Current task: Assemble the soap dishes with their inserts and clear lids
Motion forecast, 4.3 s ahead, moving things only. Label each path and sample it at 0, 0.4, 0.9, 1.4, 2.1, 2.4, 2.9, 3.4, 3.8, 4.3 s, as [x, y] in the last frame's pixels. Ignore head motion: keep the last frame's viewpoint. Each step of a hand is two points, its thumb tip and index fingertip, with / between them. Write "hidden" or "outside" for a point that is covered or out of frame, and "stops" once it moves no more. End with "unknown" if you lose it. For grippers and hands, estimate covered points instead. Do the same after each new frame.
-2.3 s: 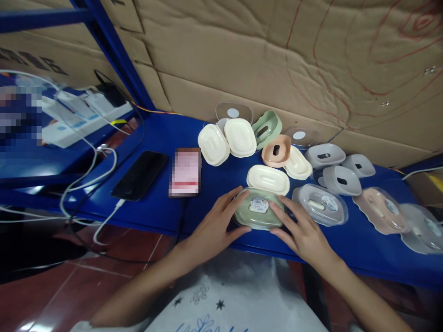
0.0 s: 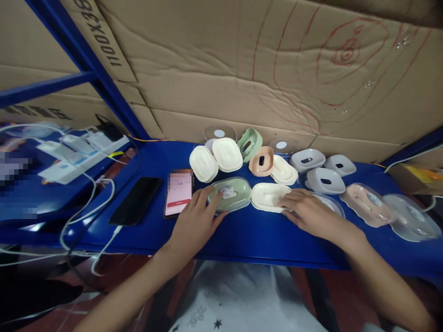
green soap dish with clear lid: [230, 195] [233, 183] stops
cream soap dish base: [271, 196] [263, 221] [252, 227] [244, 233] hidden hidden hidden hidden hidden hidden
pink soap dish insert: [262, 161] [262, 161] [283, 162] [267, 229] [249, 227] [253, 229] [252, 228] [250, 230] [253, 234] [254, 235]
clear lid with sticker: [219, 134] [219, 134] [219, 134] [219, 134] [219, 134] [219, 134] [223, 131] [259, 206] [254, 228] [256, 228]
left hand: [224, 209]/[224, 193] [249, 249]/[260, 232] [241, 244]/[245, 239] [237, 247]/[245, 247] [244, 247]/[250, 226] [243, 247]/[249, 232] [241, 247]/[247, 232] [242, 247]/[238, 211] [243, 251]/[245, 215] [243, 248]/[248, 218]
right hand: [285, 212]/[278, 212] [268, 207]/[257, 202] [298, 155]/[293, 158] [246, 198]/[240, 195] [254, 251]/[239, 233] [266, 192]/[252, 185] [233, 126]/[231, 124] [284, 228]/[263, 217] [259, 260]/[250, 238] [262, 254]/[259, 229]

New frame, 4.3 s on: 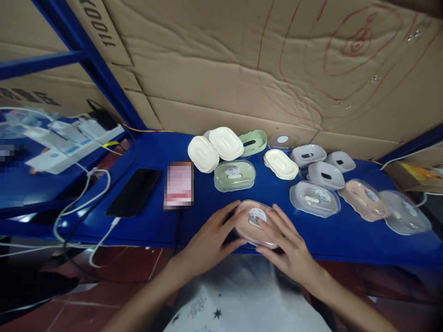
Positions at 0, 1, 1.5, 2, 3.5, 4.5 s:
pink soap dish insert: [257, 226] [339, 186] [366, 174] stops
clear lid with sticker: [258, 219] [341, 182] [369, 170] stops
cream soap dish base: [281, 164] [281, 164] [281, 164] [276, 161] [247, 232] hidden
green soap dish insert: [253, 142] [253, 142] [253, 142] [253, 142] [263, 219] [244, 215]
left hand: [244, 239]/[250, 210] [242, 238]/[249, 213] [242, 238]/[249, 222] [241, 239]/[249, 221] [243, 237]/[249, 217] [243, 236]/[244, 217]

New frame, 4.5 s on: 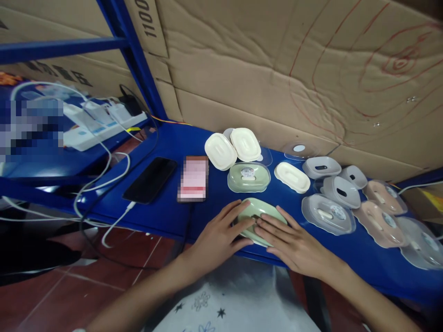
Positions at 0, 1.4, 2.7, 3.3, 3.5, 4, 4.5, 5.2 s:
green soap dish insert: [262, 221] [262, 222] [262, 222] [268, 223] [311, 202] [431, 202] [401, 196] [401, 196]
clear lid with sticker: [264, 157] [264, 157] [264, 218] [272, 218] [317, 197] [434, 198] [404, 193] [404, 193]
cream soap dish base: [292, 177] [292, 177] [292, 177] [292, 177] [292, 177] [292, 177] [292, 177] [286, 188]
left hand: [251, 241]/[255, 222] [250, 241]/[258, 226] [252, 243]/[261, 215] [252, 245]/[258, 211] [251, 242]/[256, 209] [250, 242]/[259, 223] [251, 244]/[259, 228] [250, 246]/[261, 229]
right hand: [269, 246]/[253, 229] [277, 171]/[271, 165] [275, 247]/[266, 225] [279, 246]/[274, 227] [315, 228]/[324, 207] [422, 197]/outside unknown

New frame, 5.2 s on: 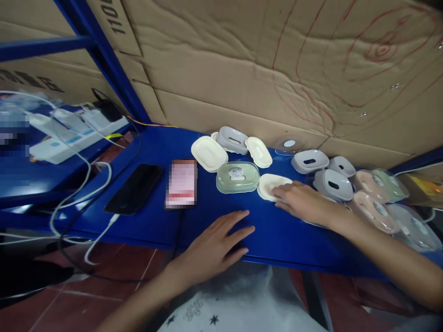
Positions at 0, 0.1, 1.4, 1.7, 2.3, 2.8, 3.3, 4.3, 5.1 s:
cream soap dish base: [275, 187] [271, 196] [249, 226] hidden hidden hidden hidden hidden hidden
gray soap dish insert: [233, 140] [233, 140] [265, 204] [256, 221] [257, 224] [257, 224] [258, 224] [254, 227] [253, 225]
clear lid with sticker: hidden hidden [211, 137] [211, 137] [213, 138] [233, 134] [231, 150] [259, 222] [253, 221]
cream soap dish base: [215, 136] [215, 136] [215, 136] [215, 136] [215, 136] [215, 136] [256, 154] [262, 153] [262, 153]
left hand: [245, 248]/[254, 229] [245, 248]/[255, 227] [243, 239]/[247, 223] [244, 242]/[253, 225] [244, 243]/[252, 231] [244, 244]/[253, 231] [245, 243]/[253, 230] [245, 246]/[254, 222] [245, 244]/[250, 217]
right hand: [277, 203]/[272, 200] [276, 211]/[269, 210] [284, 218]/[279, 212] [266, 245]/[251, 240] [227, 145]/[223, 141] [237, 126]/[238, 122] [252, 154]/[244, 152] [287, 202]/[281, 207] [259, 246]/[254, 221]

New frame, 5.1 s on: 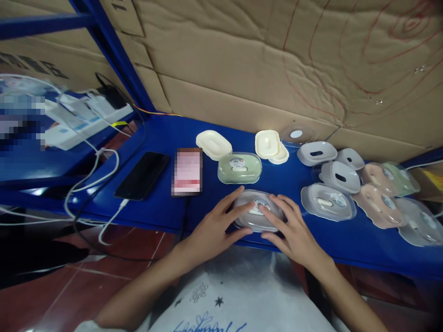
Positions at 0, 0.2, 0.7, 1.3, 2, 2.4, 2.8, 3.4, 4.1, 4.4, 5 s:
gray soap dish insert: [258, 212] [257, 212] [258, 213] [261, 214] [191, 115] [190, 126] stops
clear lid with sticker: [259, 208] [259, 208] [260, 209] [263, 210] [189, 108] [189, 121] stops
cream soap dish base: [214, 145] [214, 145] [214, 145] [214, 145] [214, 145] [214, 145] [219, 145] [244, 180] [245, 207] [246, 208] [248, 214]
cream soap dish base: [267, 143] [267, 143] [267, 143] [267, 143] [267, 143] [267, 143] [267, 143] [301, 161] [282, 186] stops
gray soap dish insert: [317, 153] [317, 153] [317, 153] [317, 153] [317, 153] [317, 153] [317, 153] [317, 153] [317, 153] [314, 155] [277, 197]
left hand: [250, 230]/[255, 205] [250, 233]/[254, 206] [247, 232]/[252, 205] [251, 235]/[255, 203] [190, 130]/[172, 107] [188, 136]/[180, 118] [210, 153]/[216, 152] [230, 194]/[243, 192] [241, 227]/[256, 223] [239, 226]/[252, 219] [243, 229]/[247, 199]
right hand: [263, 234]/[259, 209] [265, 234]/[258, 218] [269, 231]/[260, 220] [271, 232]/[263, 218] [280, 236]/[278, 210] [279, 234]/[272, 215] [284, 175]/[273, 169] [317, 172]/[317, 164] [311, 171]/[306, 161] [302, 156]/[306, 147] [262, 216]/[262, 190]

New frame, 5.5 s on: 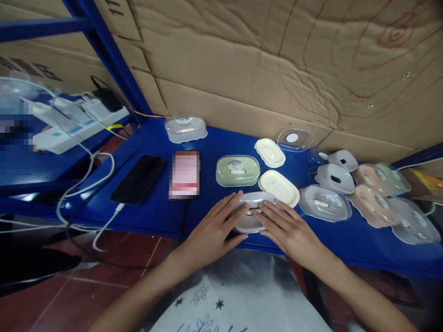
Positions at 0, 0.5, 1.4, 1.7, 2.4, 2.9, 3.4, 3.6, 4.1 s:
cream soap dish base: [279, 187] [279, 187] [279, 187] [279, 187] [262, 201] [256, 208] [243, 217] hidden hidden
gray soap dish insert: [253, 212] [253, 212] [249, 217] [249, 215] [231, 159] stops
clear lid with sticker: [293, 138] [293, 139] [252, 209] [250, 207] [230, 153] stops
gray soap dish insert: [336, 179] [336, 179] [336, 179] [336, 179] [336, 179] [327, 174] [262, 200] [253, 203] [254, 206]
clear lid with sticker: hidden hidden [313, 176] [313, 176] [313, 176] [313, 176] [313, 176] [313, 176] [303, 160]
left hand: [243, 233]/[251, 207] [241, 230]/[249, 208] [241, 231]/[240, 193] [242, 230]/[242, 193] [233, 190]/[250, 175] [246, 226]/[255, 211] [244, 225]/[245, 193] [246, 226]/[249, 203] [240, 223]/[249, 204]
right hand: [263, 229]/[249, 214] [297, 155]/[288, 144] [247, 240]/[246, 210] [249, 228]/[241, 207] [290, 216]/[270, 202] [319, 177]/[318, 168] [254, 215]/[247, 200] [250, 231]/[233, 218] [303, 164]/[302, 164]

